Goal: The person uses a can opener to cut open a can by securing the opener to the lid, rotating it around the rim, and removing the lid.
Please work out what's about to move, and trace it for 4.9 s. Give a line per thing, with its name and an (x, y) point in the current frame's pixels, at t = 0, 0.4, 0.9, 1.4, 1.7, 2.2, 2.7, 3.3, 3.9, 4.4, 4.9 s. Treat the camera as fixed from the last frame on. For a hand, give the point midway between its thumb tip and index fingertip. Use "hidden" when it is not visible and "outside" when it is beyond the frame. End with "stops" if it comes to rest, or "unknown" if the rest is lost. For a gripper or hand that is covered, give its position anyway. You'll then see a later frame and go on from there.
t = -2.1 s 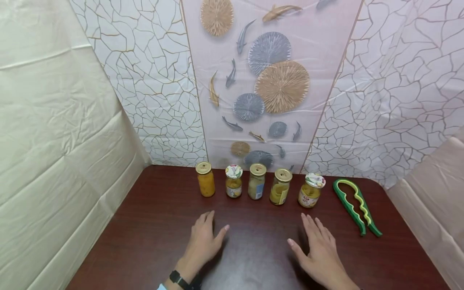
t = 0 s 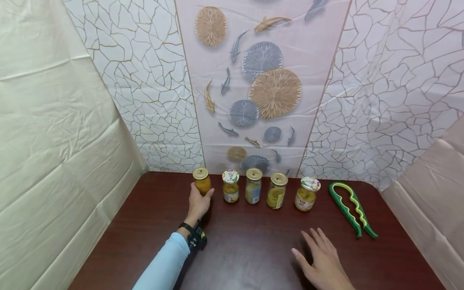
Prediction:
glass jar of orange food: (203, 186) (201, 186) (204, 200) (216, 220) (220, 224) (220, 228) (225, 235) (224, 238) (226, 237) (230, 238) (226, 235)
gold metal jar lid: (201, 173) (198, 174) (201, 187) (215, 204) (220, 207) (220, 211) (225, 218) (224, 222) (227, 221) (230, 222) (226, 220)
left hand: (212, 184) (210, 184) (213, 195) (227, 213) (232, 216) (234, 222) (237, 228) stops

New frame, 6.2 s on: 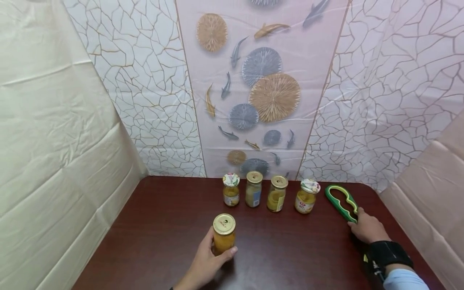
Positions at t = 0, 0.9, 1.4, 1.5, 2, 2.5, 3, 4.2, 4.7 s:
glass jar of orange food: (224, 239) (225, 240) (224, 243) (223, 243) (223, 242) (223, 241) (225, 241) (242, 237) (243, 238)
gold metal jar lid: (224, 224) (226, 225) (227, 228) (226, 228) (225, 228) (225, 226) (228, 226) (246, 222) (251, 221)
green jar opener: (349, 211) (360, 213) (369, 213) (368, 212) (359, 208) (348, 206) (337, 207) (268, 218) (260, 222)
left hand: (236, 232) (238, 237) (237, 240) (236, 240) (235, 239) (236, 238) (237, 237) (253, 232) (257, 230)
right hand: (357, 214) (366, 214) (376, 228) (375, 228) (370, 221) (363, 215) (353, 211) (291, 215) (279, 216)

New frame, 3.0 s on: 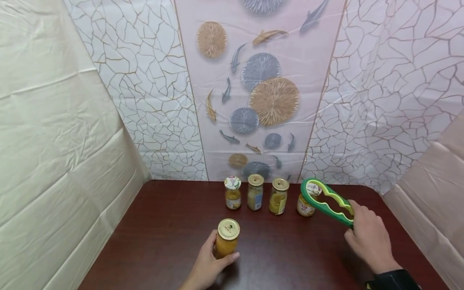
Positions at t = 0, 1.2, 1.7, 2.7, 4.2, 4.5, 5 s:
glass jar of orange food: (226, 243) (243, 240) (244, 240) (242, 241) (239, 245) stops
gold metal jar lid: (229, 229) (247, 224) (252, 224) (250, 226) (248, 229) stops
green jar opener: (339, 209) (269, 220) (260, 224) (258, 226) (256, 229) stops
left hand: (239, 240) (255, 234) (259, 232) (255, 232) (252, 235) stops
right hand: (355, 213) (292, 217) (280, 218) (276, 224) (273, 226) stops

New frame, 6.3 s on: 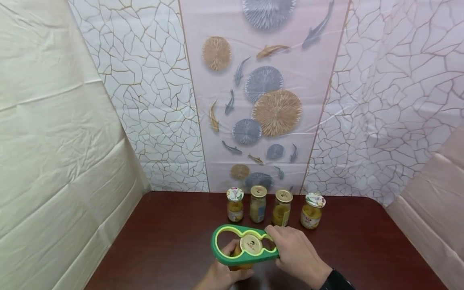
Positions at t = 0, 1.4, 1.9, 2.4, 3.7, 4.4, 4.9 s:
glass jar of orange food: (242, 259) (242, 258) (239, 258) (235, 255) (208, 240) (208, 232) (208, 219)
gold metal jar lid: (252, 245) (257, 245) (260, 245) (260, 246) (265, 245) (264, 247) (262, 249)
green jar opener: (259, 244) (264, 245) (267, 246) (268, 247) (272, 246) (272, 248) (269, 250)
left hand: (255, 251) (255, 253) (254, 253) (248, 247) (218, 235) (217, 227) (216, 214)
right hand: (276, 242) (281, 242) (286, 244) (285, 245) (290, 245) (289, 247) (289, 249)

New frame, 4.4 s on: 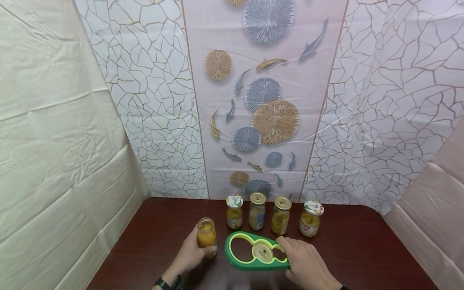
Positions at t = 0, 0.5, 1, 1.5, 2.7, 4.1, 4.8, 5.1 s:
glass jar of orange food: (207, 237) (207, 224) (206, 217) stops
left hand: (216, 232) (215, 219) (214, 213) (214, 214) (213, 217) (225, 251) (236, 256) (240, 256)

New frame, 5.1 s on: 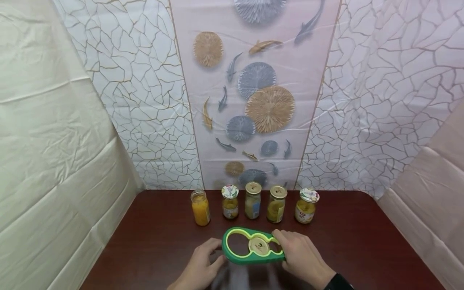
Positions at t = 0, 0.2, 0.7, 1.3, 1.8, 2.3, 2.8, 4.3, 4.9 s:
gold metal jar lid: (260, 246) (258, 245) (252, 250) (252, 251) (252, 249) (247, 248) (246, 247) (203, 255) (191, 261)
green jar opener: (267, 246) (266, 245) (259, 250) (259, 251) (259, 249) (256, 247) (255, 247) (263, 251) (263, 252)
left hand: (236, 247) (237, 246) (250, 246) (255, 241) (257, 238) (253, 239) (252, 240) (214, 251) (204, 263)
right hand: (283, 245) (281, 244) (275, 247) (273, 247) (273, 246) (271, 244) (270, 241) (281, 250) (281, 252)

